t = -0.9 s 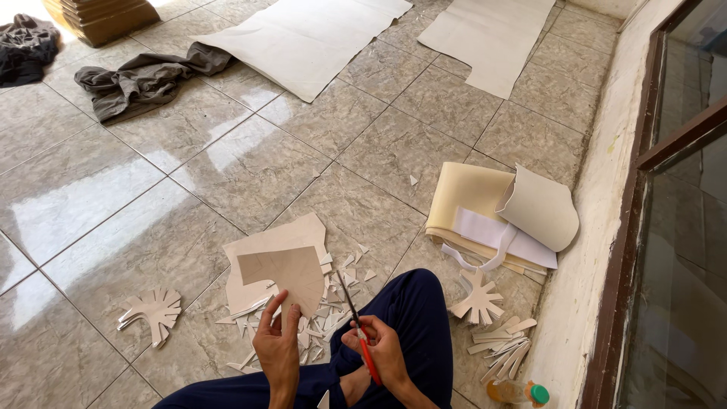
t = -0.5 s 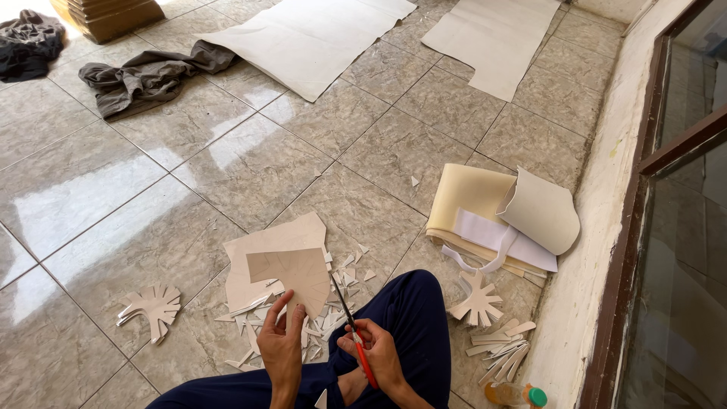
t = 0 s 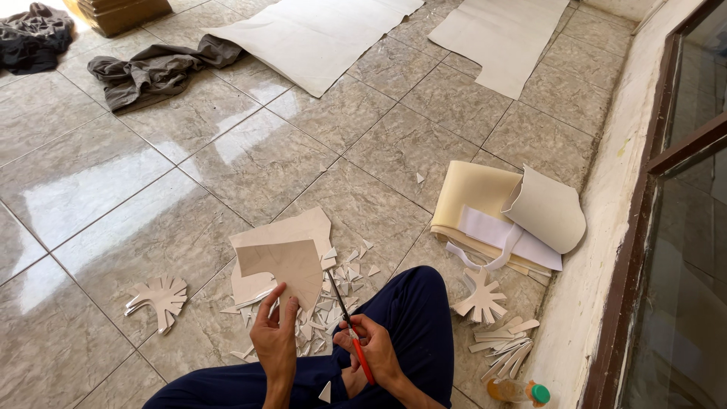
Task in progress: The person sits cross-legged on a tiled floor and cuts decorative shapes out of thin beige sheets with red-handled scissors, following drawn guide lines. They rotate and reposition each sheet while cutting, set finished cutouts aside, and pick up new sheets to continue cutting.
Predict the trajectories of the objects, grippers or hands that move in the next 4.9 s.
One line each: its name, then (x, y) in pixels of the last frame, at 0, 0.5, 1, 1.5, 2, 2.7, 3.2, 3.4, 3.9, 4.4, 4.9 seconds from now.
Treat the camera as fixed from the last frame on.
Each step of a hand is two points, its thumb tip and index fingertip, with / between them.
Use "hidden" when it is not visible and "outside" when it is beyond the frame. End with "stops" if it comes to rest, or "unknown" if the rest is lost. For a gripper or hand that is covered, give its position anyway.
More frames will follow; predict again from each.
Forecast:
red-handled scissors: (352, 331) (333, 325) (303, 323) (307, 323) (310, 322) (317, 319) (313, 311) (313, 305) (320, 301) (403, 275) (394, 287)
beige sheet piece with drawn guide lines: (291, 267) (251, 233) (245, 247) (250, 248) (268, 269) (262, 279) (270, 300) (279, 300) (286, 296) (353, 275) (344, 278)
left hand: (295, 300)/(283, 284) (256, 269)/(240, 250) (252, 292)/(232, 271) (259, 291)/(239, 270) (271, 302)/(260, 282) (235, 301)/(212, 286) (251, 311)/(242, 310) (265, 318)/(256, 320) (271, 315)/(263, 319) (326, 285)/(312, 272) (345, 301)/(341, 289)
right hand: (337, 332)/(340, 327) (321, 325)/(314, 325) (292, 331)/(282, 325) (289, 333)/(294, 334) (296, 329)/(299, 336) (312, 327)/(302, 336) (310, 320)/(296, 328) (309, 315)/(300, 326) (316, 305)/(309, 322) (371, 277)/(381, 268) (362, 290)/(373, 274)

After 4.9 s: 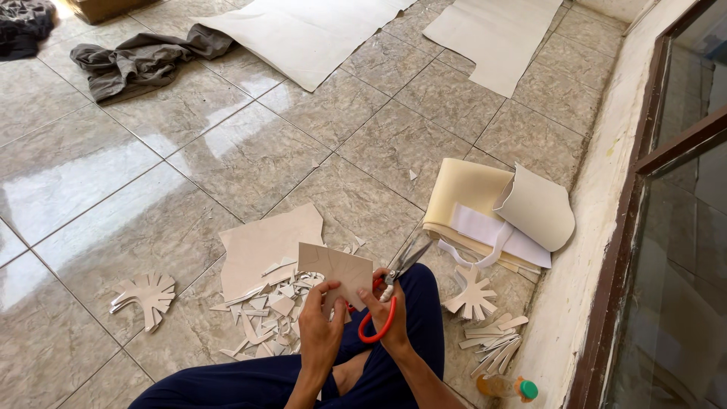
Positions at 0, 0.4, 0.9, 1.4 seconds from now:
red-handled scissors: (390, 283) (376, 286) (360, 298) (320, 329)
beige sheet piece with drawn guide lines: (340, 274) (334, 275) (300, 268) (245, 241)
left hand: (341, 298)/(336, 285) (330, 303)/(321, 295) (302, 296)/(289, 289) (238, 272)/(225, 253)
right hand: (358, 286)/(369, 271) (348, 293)/(356, 277) (335, 302)/(342, 292) (311, 332)/(312, 338)

